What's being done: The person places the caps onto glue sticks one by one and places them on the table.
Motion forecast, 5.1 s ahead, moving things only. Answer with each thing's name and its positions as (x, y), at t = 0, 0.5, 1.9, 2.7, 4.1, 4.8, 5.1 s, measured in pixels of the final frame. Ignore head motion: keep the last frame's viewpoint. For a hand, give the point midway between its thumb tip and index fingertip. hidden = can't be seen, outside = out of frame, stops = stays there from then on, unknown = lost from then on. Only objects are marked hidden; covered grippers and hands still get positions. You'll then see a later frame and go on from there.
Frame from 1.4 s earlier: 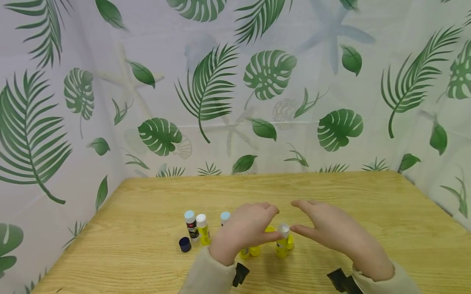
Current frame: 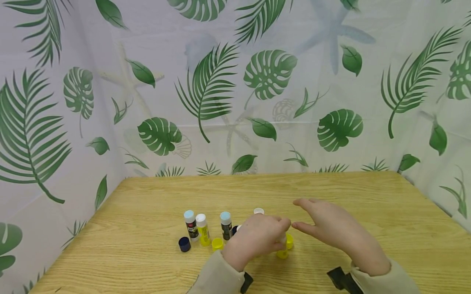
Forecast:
yellow glue stick: (283, 243) (279, 240) (268, 218) (268, 212) (267, 205) stops
left hand: (288, 232) (283, 225) (278, 209) (279, 203) stops
right hand: (295, 209) (295, 209) (293, 211) (291, 213) (289, 215) (287, 218) (285, 222)

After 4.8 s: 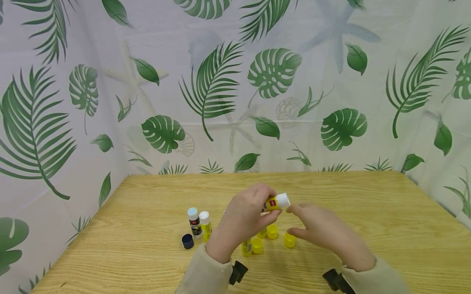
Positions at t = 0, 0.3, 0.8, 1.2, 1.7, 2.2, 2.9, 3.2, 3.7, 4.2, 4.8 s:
yellow glue stick cap: (290, 240) (290, 240) (290, 240) (290, 240) (290, 239) (289, 239) (290, 239) (290, 239) (293, 229) (304, 209) (301, 201)
right hand: (290, 217) (289, 221) (289, 224) (290, 228) (292, 231) (292, 234) (292, 235) (292, 234) (292, 222) (304, 208) (300, 200)

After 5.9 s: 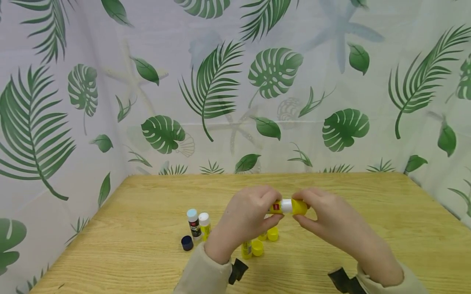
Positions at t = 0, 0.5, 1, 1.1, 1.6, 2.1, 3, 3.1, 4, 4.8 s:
left hand: (285, 204) (284, 205) (285, 205) (285, 206) (287, 207) (287, 205) (288, 203) (289, 203) (291, 203) (294, 205)

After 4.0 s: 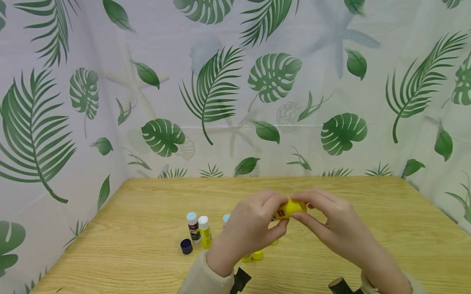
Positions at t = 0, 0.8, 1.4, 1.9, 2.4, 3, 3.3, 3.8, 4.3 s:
yellow glue stick: (281, 212) (282, 213) (284, 214) (303, 207) (314, 218) (321, 224) stops
yellow glue stick cap: (296, 207) (294, 205) (299, 202) (313, 193) (319, 203) (326, 208) stops
left hand: (290, 206) (293, 208) (293, 209) (285, 214) (279, 222) stops
right hand: (292, 204) (294, 202) (298, 199) (308, 191) (314, 198) (322, 203) stops

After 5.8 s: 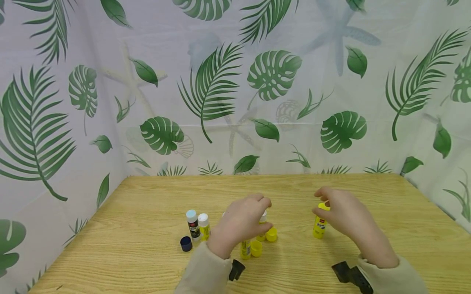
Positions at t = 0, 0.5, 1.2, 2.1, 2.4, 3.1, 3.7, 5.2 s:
yellow glue stick: (262, 224) (262, 224) (262, 226) (261, 230) (261, 229) (261, 214) (264, 206) (266, 201)
left hand: (275, 212) (274, 214) (269, 219) (267, 218) (267, 213) (268, 206) (272, 196) (276, 195)
right hand: (313, 200) (311, 202) (310, 206) (309, 205) (309, 205) (306, 207) (303, 209) (287, 220)

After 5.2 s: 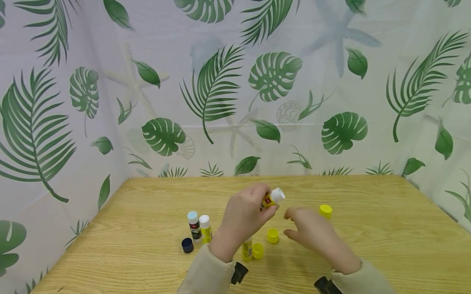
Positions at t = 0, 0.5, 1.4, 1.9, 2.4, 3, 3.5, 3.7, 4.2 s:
yellow glue stick cap: (273, 236) (273, 236) (272, 238) (272, 238) (274, 241) (276, 243) (277, 241) (276, 243) (278, 247)
left hand: (277, 196) (277, 197) (279, 201) (279, 202) (279, 203) (279, 203) (279, 203) stops
right hand: (288, 221) (283, 227) (276, 236) (277, 238) (278, 239) (278, 239) (275, 234) (277, 237) (281, 241)

